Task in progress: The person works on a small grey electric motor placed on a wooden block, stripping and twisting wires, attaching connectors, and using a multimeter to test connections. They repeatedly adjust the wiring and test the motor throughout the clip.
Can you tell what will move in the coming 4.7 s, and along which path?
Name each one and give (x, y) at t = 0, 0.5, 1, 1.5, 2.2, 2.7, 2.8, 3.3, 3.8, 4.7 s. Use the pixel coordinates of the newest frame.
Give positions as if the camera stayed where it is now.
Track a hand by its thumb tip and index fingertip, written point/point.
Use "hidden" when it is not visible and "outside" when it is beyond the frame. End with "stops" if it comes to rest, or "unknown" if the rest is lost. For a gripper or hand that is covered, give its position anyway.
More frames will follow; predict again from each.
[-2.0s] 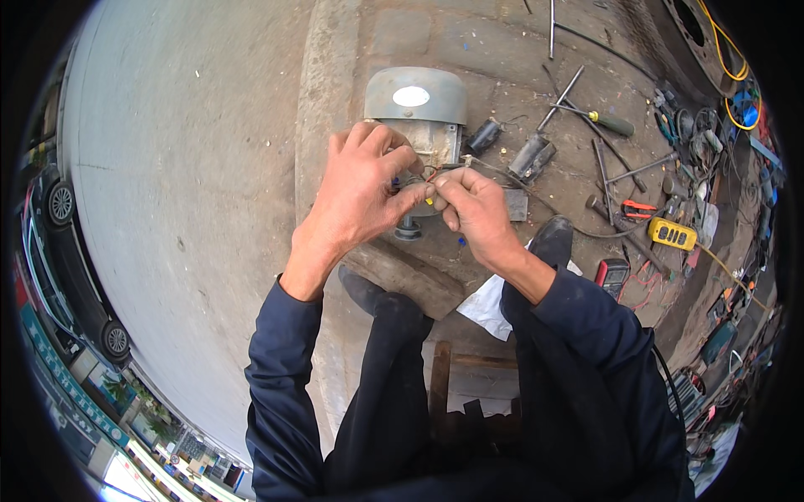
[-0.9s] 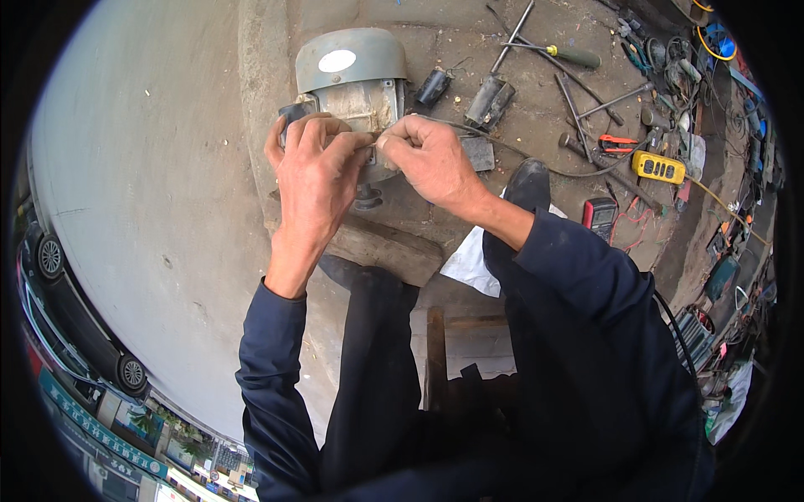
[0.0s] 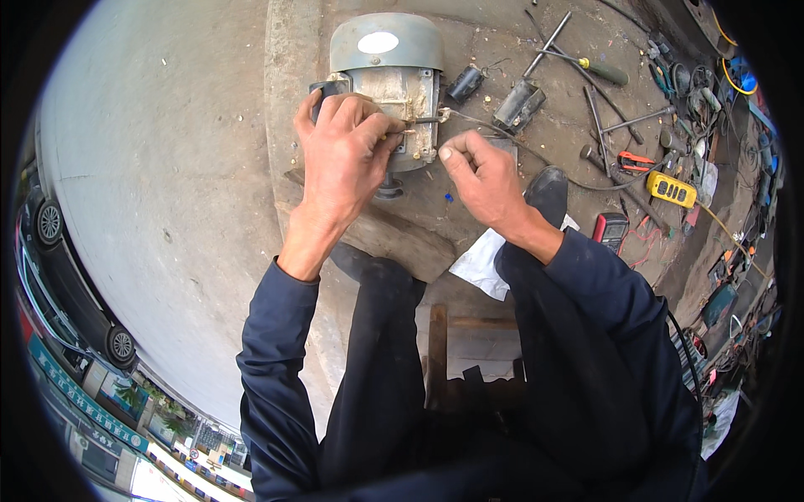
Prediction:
blue wire connector sleeve: (448, 197) (444, 168) (439, 133) (429, 127) (409, 128) (411, 125) (410, 125) (402, 126) (408, 122) (402, 126)
right hand: (439, 163)/(447, 154) (445, 206)/(448, 195) (441, 138)/(430, 126) (432, 134)/(427, 123) (413, 123)/(432, 128) (419, 129)/(426, 120) (420, 129)/(426, 120) (411, 124)/(420, 122) (408, 124)/(428, 124) (406, 118)/(423, 117)

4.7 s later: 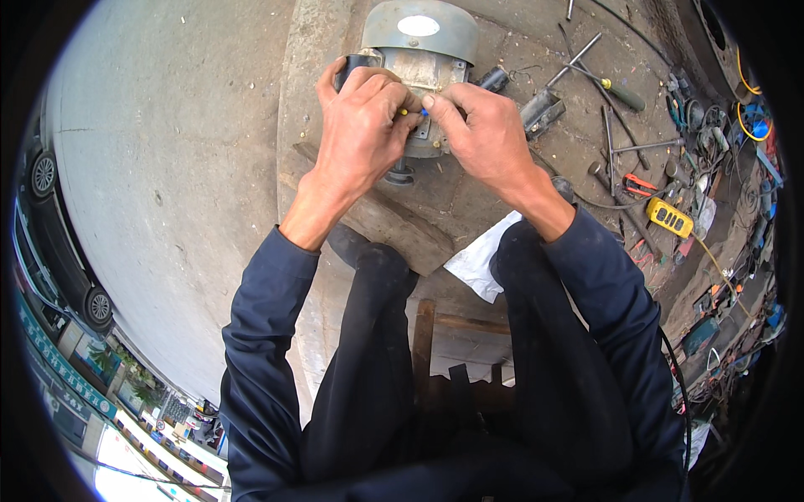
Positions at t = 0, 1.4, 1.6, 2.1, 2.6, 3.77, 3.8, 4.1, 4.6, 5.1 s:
blue wire connector sleeve: (425, 113) (384, 120) stops
yellow wire connector sleeve: hidden (410, 120) (417, 118) (456, 143) (455, 145) (454, 148) (454, 148) (459, 151) (452, 155) (451, 152)
bunch of motor lead wires: (415, 113) (401, 121) (404, 122) (427, 137) (444, 141) (416, 127) (416, 127) stops
left hand: (412, 116)/(409, 105) (372, 171)/(369, 163) (404, 187)/(403, 175) (425, 156)/(420, 129) (431, 129)/(424, 115) (439, 150)/(432, 139) (439, 150)/(433, 139) (442, 147)/(434, 146) stops
right hand: (432, 105)/(447, 108) (418, 129)/(441, 127) (414, 127)/(436, 126) (455, 151)/(465, 149) (454, 152)/(465, 151) (452, 157)/(459, 151) (452, 157)/(459, 151) (454, 158)/(461, 153) (457, 143)/(449, 167) (450, 149)/(451, 154)

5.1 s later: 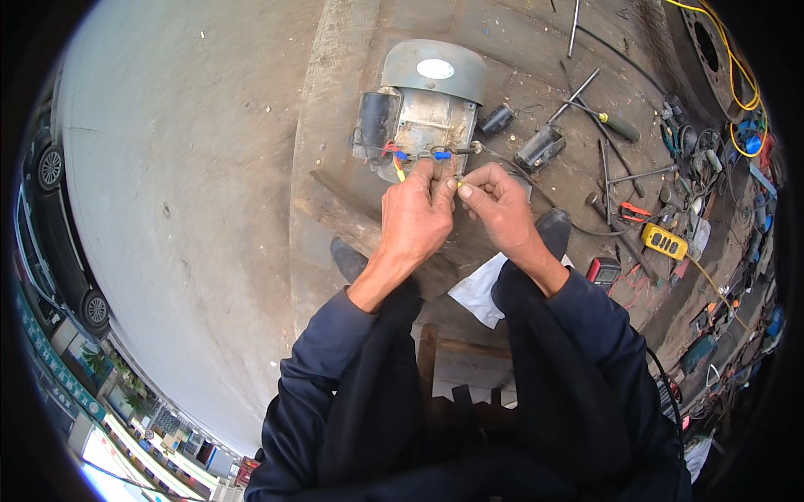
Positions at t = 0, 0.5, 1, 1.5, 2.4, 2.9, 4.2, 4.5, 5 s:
yellow wire connector sleeve: (460, 186) (461, 185) (462, 185) (462, 185) (480, 187) hidden hidden hidden hidden
small black capacitor with leads: hidden hidden hidden hidden hidden hidden (352, 155) (345, 189) (360, 187)
bunch of motor lead wires: (425, 157) (433, 163) (434, 163) (434, 163) (435, 167) (433, 163) (442, 169) stops
left hand: (448, 179)/(443, 185) (450, 180)/(442, 184) (450, 180)/(444, 184) (449, 180)/(442, 185) (448, 182)/(442, 186) (447, 181)/(443, 185) (336, 149)/(335, 143) (343, 186)/(339, 180) (383, 193)/(381, 181)
right hand: (459, 183)/(459, 187) (461, 181)/(458, 193) (462, 181)/(457, 196) (459, 185)/(461, 186) (478, 187)/(474, 182) (459, 185)/(458, 190) (471, 171)/(470, 181) stops

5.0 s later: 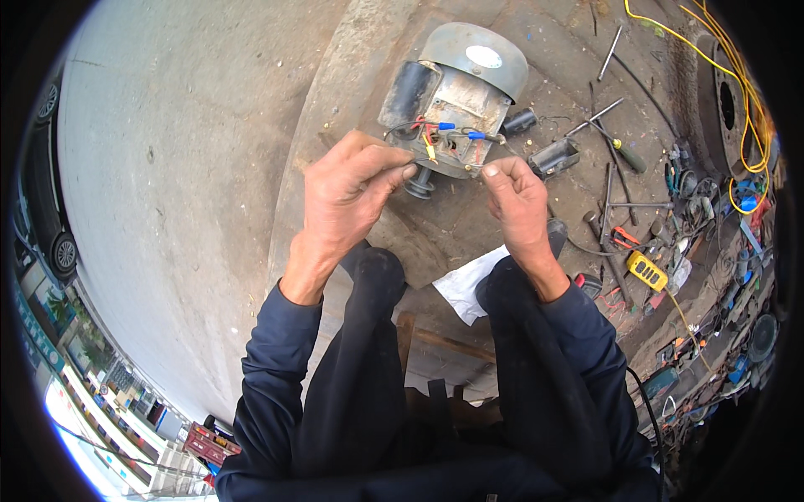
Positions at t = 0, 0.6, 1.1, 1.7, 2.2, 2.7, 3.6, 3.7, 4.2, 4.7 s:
small black capacitor with leads: (377, 157) (397, 158) (398, 157) hidden hidden hidden hidden hidden hidden hidden
bunch of motor lead wires: (465, 154) (474, 157) (476, 154) (475, 157) (475, 158) (477, 166) stops
left hand: (401, 168)/(405, 155) (463, 169)/(467, 157) (465, 179)/(473, 164) (465, 175)/(474, 161) (466, 175)/(472, 163) (457, 176)/(466, 166) stops
right hand: (486, 167)/(483, 174) (477, 172)/(479, 172) (478, 178)/(488, 178) (475, 183)/(490, 166) (476, 180)/(480, 176) (479, 173)/(480, 182) (483, 165)/(472, 178) (486, 171)/(483, 165) (482, 162)/(469, 182) (479, 168)/(479, 174)

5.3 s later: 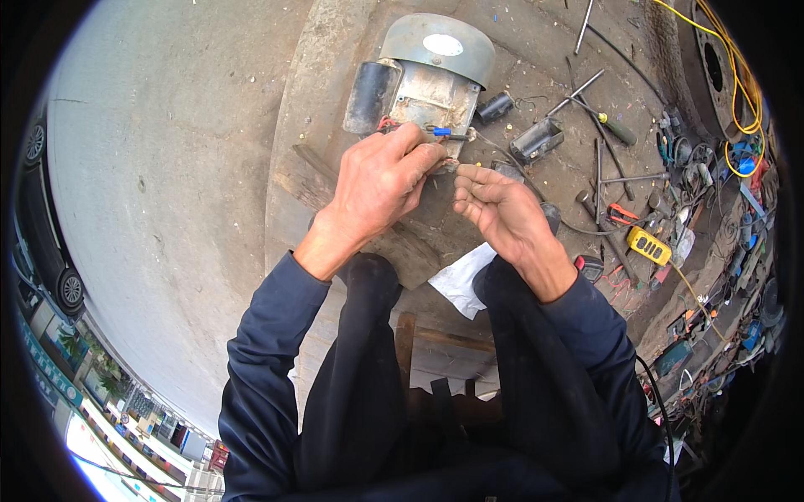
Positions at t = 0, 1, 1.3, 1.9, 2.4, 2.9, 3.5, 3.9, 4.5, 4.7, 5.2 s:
yellow wire connector sleeve: (479, 166) (462, 163) (455, 160) (454, 160) (448, 160) (442, 160) (443, 161) (443, 161) (441, 160) stops
bunch of motor lead wires: (450, 162) (450, 160) (447, 159) (448, 155) (444, 152) (440, 148) (431, 152) (429, 147) stops
left hand: (432, 165)/(437, 157) (433, 163)/(441, 152) (429, 164)/(441, 153) (417, 170)/(434, 157) (425, 170)/(439, 153) (424, 164)/(432, 154) (405, 164)/(408, 147) (380, 186)/(362, 146) (384, 173)/(367, 139) (381, 178)/(364, 142) (394, 163)/(377, 139)
right hand: (473, 179)/(458, 170) (470, 165)/(459, 157) (463, 158)/(454, 155) (464, 155)/(456, 163) (455, 155)/(458, 164) (445, 148)/(448, 180) (444, 149)/(446, 162) (447, 147)/(449, 162) (445, 149)/(446, 160) (442, 150)/(443, 161) (439, 153)/(441, 162)

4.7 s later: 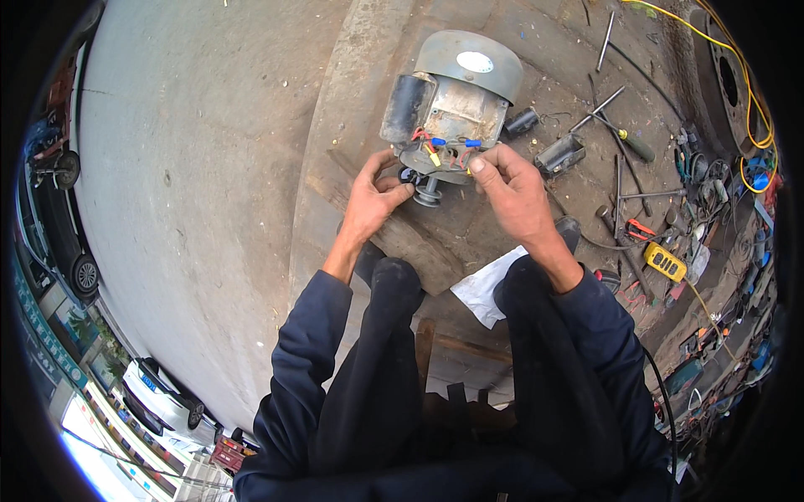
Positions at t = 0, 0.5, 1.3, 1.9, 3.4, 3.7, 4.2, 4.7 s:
yellow wire connector sleeve: (470, 172) (467, 174) (445, 138) stops
small black capacitor with leads: (408, 177) (405, 176) (383, 66) (363, 76) stops
grey motor power cord: (558, 205) (558, 205) (558, 205) (558, 205) (540, 251) (535, 246) (524, 238) (524, 236)
bunch of motor lead wires: (459, 161) (457, 159) (442, 147) stops
left hand: (410, 186)/(394, 151) (423, 172)/(408, 149) (371, 64)/(377, 47) (385, 156)/(396, 136) (629, 264)/(644, 246) (628, 265)/(643, 248) (637, 262)/(645, 249) (637, 263)/(645, 250)
right hand: (471, 161)/(472, 172) (468, 164)/(470, 173) (652, 184)/(648, 197) (650, 226)/(655, 235) (654, 277)/(653, 282) (652, 273)/(651, 276) stops

